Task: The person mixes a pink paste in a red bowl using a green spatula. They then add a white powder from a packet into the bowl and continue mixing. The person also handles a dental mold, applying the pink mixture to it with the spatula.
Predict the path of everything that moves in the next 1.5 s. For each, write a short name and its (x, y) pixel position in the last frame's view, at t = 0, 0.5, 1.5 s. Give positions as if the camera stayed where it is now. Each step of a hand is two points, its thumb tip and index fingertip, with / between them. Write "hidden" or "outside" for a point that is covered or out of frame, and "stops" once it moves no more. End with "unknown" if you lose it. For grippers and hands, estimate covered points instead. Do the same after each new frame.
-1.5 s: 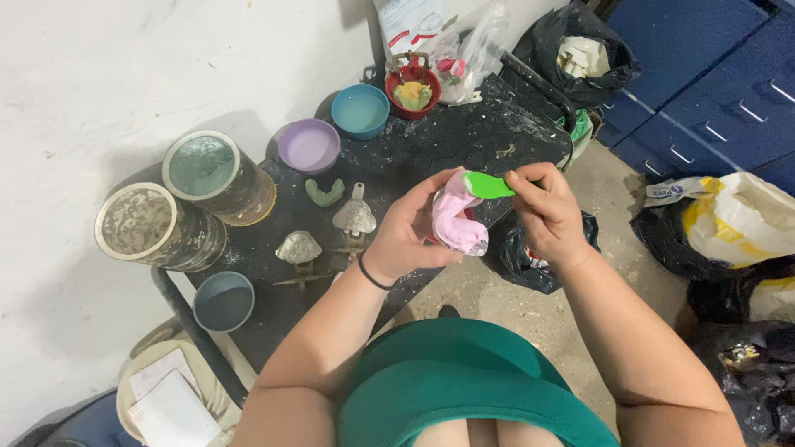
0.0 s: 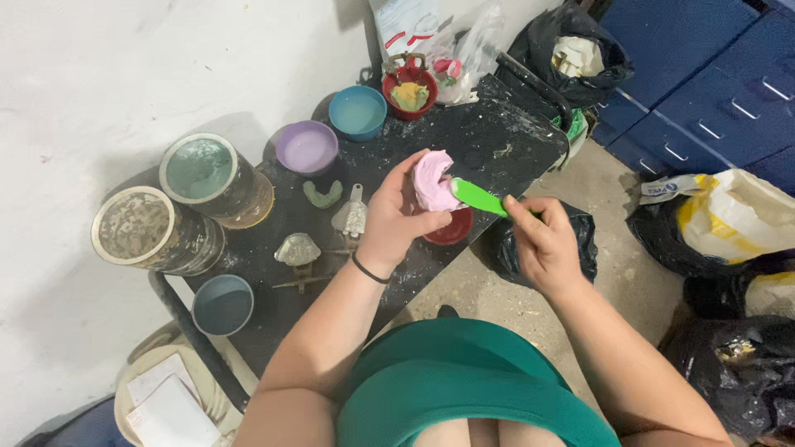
dental impression tray with pink paste: (432, 183) (467, 206) (466, 189)
green spatula: (484, 199) (526, 170) (495, 198)
left hand: (454, 222)/(426, 158) (477, 249)/(468, 165) (478, 234)/(463, 159)
right hand: (522, 223)/(507, 201) (536, 210)/(542, 176) (501, 226)/(511, 200)

